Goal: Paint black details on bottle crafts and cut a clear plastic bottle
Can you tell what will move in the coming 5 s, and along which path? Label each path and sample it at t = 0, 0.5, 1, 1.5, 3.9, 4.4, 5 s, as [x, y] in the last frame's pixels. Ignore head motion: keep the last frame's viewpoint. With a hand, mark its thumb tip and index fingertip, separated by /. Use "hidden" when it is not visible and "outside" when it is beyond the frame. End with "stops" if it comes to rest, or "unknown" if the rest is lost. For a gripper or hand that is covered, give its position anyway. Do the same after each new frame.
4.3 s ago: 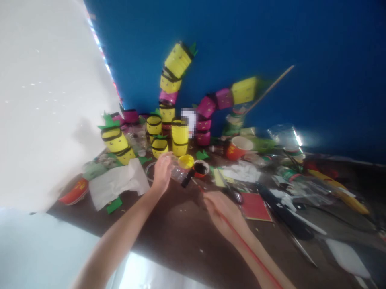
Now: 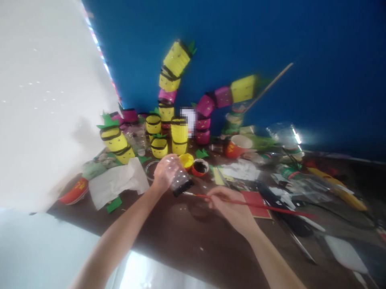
clear plastic bottle section with black rim: hidden [179, 180] [178, 180] [178, 179] [176, 172] [180, 176] [181, 174]
long red paintbrush: [247, 204] [254, 214] [254, 209] [248, 208] [253, 202] [235, 188] [239, 156]
right hand: [209, 196]/[209, 199] [210, 199]/[208, 203] [210, 196]/[209, 199] [209, 195]/[207, 199] [226, 180]/[224, 178] [213, 173]/[209, 175] [212, 157]/[212, 164]

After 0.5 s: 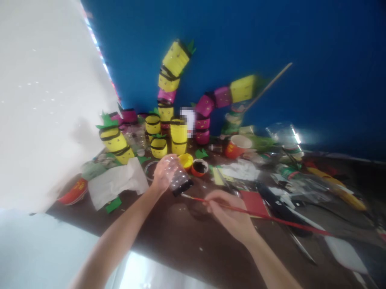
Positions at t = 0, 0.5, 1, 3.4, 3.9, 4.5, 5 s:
clear plastic bottle section with black rim: [178, 180] [177, 180] [177, 180] [175, 172] [179, 176] stops
long red paintbrush: [253, 214] [254, 209] [248, 208] [253, 202] [235, 187] [238, 156] [241, 153]
left hand: [171, 161]/[173, 156] [172, 161]/[173, 156] [172, 161]/[173, 156] [166, 154]/[176, 159] [181, 168]/[189, 173] stops
right hand: [210, 199]/[207, 203] [209, 196]/[208, 199] [208, 195]/[207, 199] [226, 180]/[223, 178] [213, 173]/[208, 175] [212, 157]/[211, 164] [216, 153]/[215, 166]

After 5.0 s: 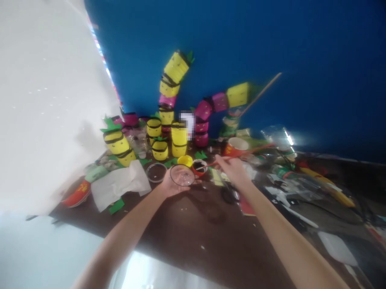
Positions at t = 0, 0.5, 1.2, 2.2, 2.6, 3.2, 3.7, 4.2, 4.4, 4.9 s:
clear plastic bottle section with black rim: [182, 176] [179, 176] [163, 171] [169, 181] [170, 181] [170, 181] [173, 183] [175, 185] stops
long red paintbrush: [238, 154] [250, 173] [250, 184] [231, 215] [228, 212] [233, 216] [235, 224] [238, 229] [239, 227] [237, 231]
left hand: [182, 168]/[191, 173] [177, 159]/[189, 168] [166, 157]/[175, 153] [165, 158]/[166, 161] [164, 160]/[167, 162] [165, 160]/[166, 162] [168, 162]/[168, 163] [172, 164]/[170, 165] [172, 165]/[171, 166] [174, 167]/[175, 166]
right hand: [216, 155]/[214, 167] [235, 162]/[230, 169] [244, 177]/[237, 180] [204, 205]/[200, 206] [201, 205]/[195, 208] [206, 206]/[200, 212] [206, 209]/[201, 217] [207, 212]/[202, 218] [210, 210]/[204, 217] [209, 212]/[204, 221]

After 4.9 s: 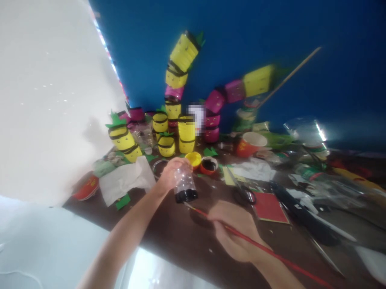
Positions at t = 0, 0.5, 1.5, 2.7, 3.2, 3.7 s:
clear plastic bottle section with black rim: [185, 184] [186, 180] [186, 181] [187, 180] [188, 180] [181, 160]
long red paintbrush: [253, 242] [267, 209] [266, 220] [267, 228] [266, 237] [286, 219]
left hand: [181, 165]/[182, 164] [180, 160]/[180, 159] [181, 163]/[181, 160] [181, 163]/[181, 160] [183, 165]/[183, 162] [170, 150]/[178, 149]
right hand: [219, 218]/[213, 226] [229, 194]/[226, 200] [224, 200]/[219, 205] [229, 202]/[222, 207] [232, 206]/[222, 207] [282, 205]/[275, 196]

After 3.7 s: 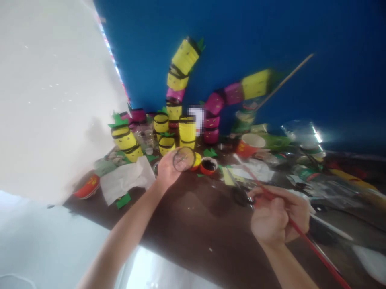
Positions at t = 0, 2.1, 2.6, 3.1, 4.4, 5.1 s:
clear plastic bottle section with black rim: [182, 160] hidden hidden [194, 167] stops
long red paintbrush: [283, 215] [254, 228] [256, 228] [253, 228] [251, 226] [251, 225]
right hand: [280, 201]/[273, 193] [239, 200]/[229, 192] [239, 201]/[230, 191] [238, 200]/[228, 190] [231, 194]/[227, 189] [233, 196]/[227, 191]

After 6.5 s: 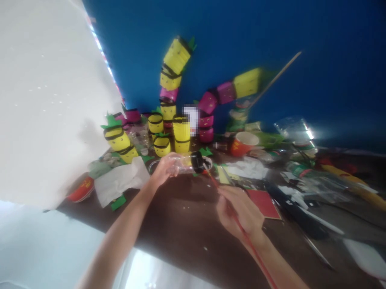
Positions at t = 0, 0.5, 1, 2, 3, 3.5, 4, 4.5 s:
clear plastic bottle section with black rim: [187, 164] [187, 164] [188, 165] [187, 162] [211, 184] [211, 184] [178, 165] [175, 162]
long red paintbrush: [238, 223] [239, 226] [243, 226] [256, 227] [234, 213] [243, 219] [258, 197] [265, 184]
left hand: [175, 159]/[180, 157] [175, 159]/[180, 158] [176, 162]/[181, 158] [179, 166]/[178, 153] [210, 211]/[210, 179] [213, 210]/[210, 181] [164, 158]/[188, 167] [167, 156]/[183, 169]
right hand: [223, 197]/[218, 193] [223, 197]/[217, 194] [226, 197]/[220, 195] [234, 198]/[227, 199] [205, 197]/[214, 174] [208, 192]/[210, 175] [252, 176]/[232, 173] [258, 167]/[234, 165]

